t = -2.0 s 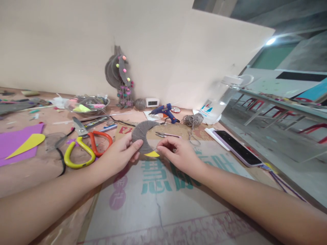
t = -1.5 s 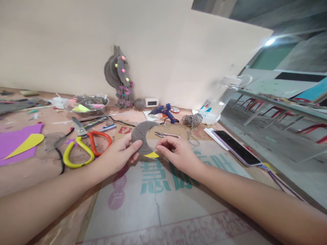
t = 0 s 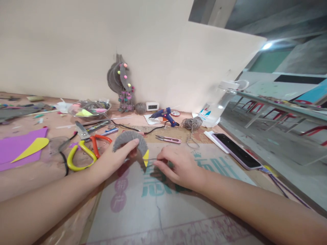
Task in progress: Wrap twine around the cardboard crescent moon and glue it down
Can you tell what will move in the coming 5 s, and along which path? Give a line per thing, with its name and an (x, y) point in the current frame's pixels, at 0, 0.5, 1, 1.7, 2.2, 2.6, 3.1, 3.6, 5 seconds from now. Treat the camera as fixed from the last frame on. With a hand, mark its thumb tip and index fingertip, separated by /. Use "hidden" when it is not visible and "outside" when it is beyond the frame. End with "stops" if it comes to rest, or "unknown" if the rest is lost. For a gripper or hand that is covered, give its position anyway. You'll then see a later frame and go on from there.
blue hot glue gun: (165, 114) (165, 114) (164, 114) (175, 113) (176, 154) (172, 157) (172, 159) (172, 159) (176, 154)
gray twine strand: (153, 161) (162, 157) stops
right hand: (155, 163)/(158, 164) (173, 136)/(178, 144) (172, 123)/(172, 116) (171, 122)/(166, 121) (169, 162)/(176, 161) (165, 167)/(175, 164) (165, 168)/(173, 164) (164, 167)/(172, 164) (169, 160)/(174, 159)

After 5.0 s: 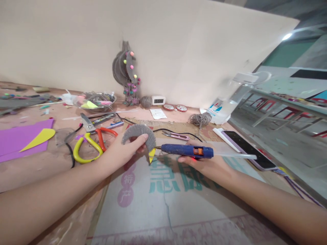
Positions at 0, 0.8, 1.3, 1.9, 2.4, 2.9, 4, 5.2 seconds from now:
twine-wrapped crescent moon with yellow tip: (142, 130) (143, 130) (145, 131) (145, 132) (145, 132) (144, 130) (144, 134) (147, 138)
blue hot glue gun: (186, 151) (190, 141) (184, 104) (173, 108) stops
gray twine strand: (172, 155) (172, 155) (172, 155) (172, 155) (172, 155) (172, 155) (162, 155) (162, 153)
left hand: (148, 135)/(145, 145) (148, 135)/(145, 145) (151, 137)/(147, 145) (150, 136)/(148, 143) (150, 137)/(147, 143) (150, 136)/(148, 144) (150, 138)/(149, 145) (153, 144)/(149, 152)
right hand: (178, 157)/(183, 156) (184, 145)/(185, 147) (180, 109)/(181, 109) (174, 114)/(182, 104) unknown

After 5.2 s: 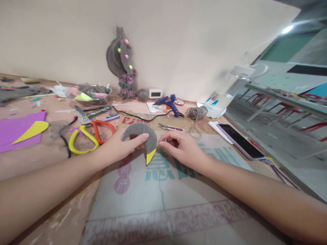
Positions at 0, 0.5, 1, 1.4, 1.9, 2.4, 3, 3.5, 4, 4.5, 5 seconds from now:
twine-wrapped crescent moon with yellow tip: (143, 129) (143, 129) (145, 128) (148, 125) (149, 125) (145, 118) (146, 119) (145, 120) (145, 120) (144, 119) (141, 117)
blue hot glue gun: (169, 101) (169, 101) (169, 101) (169, 101) (169, 101) (169, 101) (169, 101) (169, 101) (169, 101) (170, 101) (186, 100)
gray twine strand: (158, 144) (158, 144) (165, 134) (161, 138) (160, 138) (159, 143) (165, 137) (158, 144) (166, 138) stops
left hand: (149, 135)/(145, 143) (149, 134)/(146, 141) (151, 133)/(148, 140) (150, 130)/(145, 142) (153, 135)/(147, 145) (149, 127)/(143, 137) (153, 128)/(143, 139) (148, 128)/(143, 139) (149, 128)/(142, 137) (148, 127)/(141, 136) (147, 126)/(141, 132)
right hand: (161, 143)/(160, 144) (161, 142)/(160, 144) (170, 131)/(160, 134) (160, 136)/(161, 141) (160, 135)/(160, 140) (161, 143)/(160, 145) (166, 135)/(167, 137) (158, 145)/(160, 147) (180, 123)/(179, 127) (169, 110)/(171, 106) (181, 107)/(177, 110)

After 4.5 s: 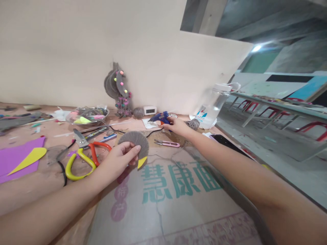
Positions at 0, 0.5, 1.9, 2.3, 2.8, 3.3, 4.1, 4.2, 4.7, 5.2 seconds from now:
twine-wrapped crescent moon with yellow tip: (138, 139) (135, 137) stops
blue hot glue gun: (162, 118) (175, 117) (173, 154) (173, 153) (173, 153) (173, 153) (184, 117) (172, 114) (160, 118) (160, 118)
right hand: (162, 126)/(165, 122) (171, 124)/(169, 126) (167, 160)/(171, 159) (167, 159)/(172, 159) (168, 159)/(172, 159) (168, 159)/(173, 158) (178, 123)/(175, 128) (168, 119)/(170, 118) (158, 123)/(162, 122) (157, 141)/(155, 138)

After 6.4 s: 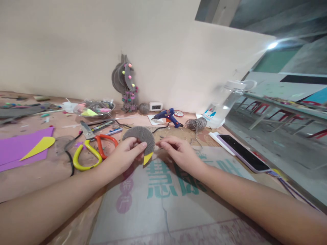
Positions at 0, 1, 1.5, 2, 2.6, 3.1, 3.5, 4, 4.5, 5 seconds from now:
twine-wrapped crescent moon with yellow tip: (143, 134) (143, 134) (145, 134) (144, 133) (148, 136) (144, 133) (147, 136) (151, 136) (150, 135) (144, 132)
gray twine strand: (157, 144) (156, 153) (158, 148) (155, 151) (159, 145) (156, 152) (160, 143) (160, 145) (159, 145) (154, 148)
left hand: (149, 143)/(144, 151) (148, 142)/(141, 153) (150, 144)/(143, 154) (149, 142)/(141, 153) (151, 145)/(144, 154) (149, 140)/(142, 151) (151, 144)/(143, 154) (152, 151)/(150, 147) (152, 158)/(152, 145) (145, 142)/(147, 141)
right hand: (161, 143)/(157, 146) (157, 154)/(161, 151) (160, 147)/(158, 149) (157, 150)/(158, 153) (159, 144)/(159, 148) (157, 151)/(157, 153) (161, 142)/(158, 146) (161, 144)/(161, 150) (160, 145)/(161, 151) (158, 147)/(155, 151)

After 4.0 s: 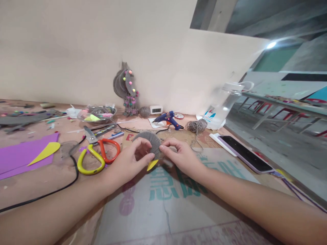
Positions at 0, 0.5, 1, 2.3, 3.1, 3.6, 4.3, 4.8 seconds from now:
twine-wrapped crescent moon with yellow tip: (151, 140) (151, 138) (145, 135) (152, 138) (145, 138) (144, 135) (147, 138) (143, 135)
gray twine strand: (160, 148) (159, 148) (155, 151) (160, 150) (161, 149) (171, 131) (156, 157) (171, 148)
left hand: (153, 154)/(151, 150) (153, 160)/(153, 148) (146, 145)/(148, 145) (150, 149)/(152, 148) (144, 142)/(145, 147) (144, 141)/(142, 147) (146, 143)/(146, 149) (142, 140)/(142, 147)
right hand: (161, 147)/(162, 153) (160, 147)/(162, 154) (158, 150)/(156, 154) (161, 148)/(160, 152) (162, 151)/(161, 145) (175, 133)/(171, 133) (158, 156)/(158, 157) (175, 141)/(174, 144)

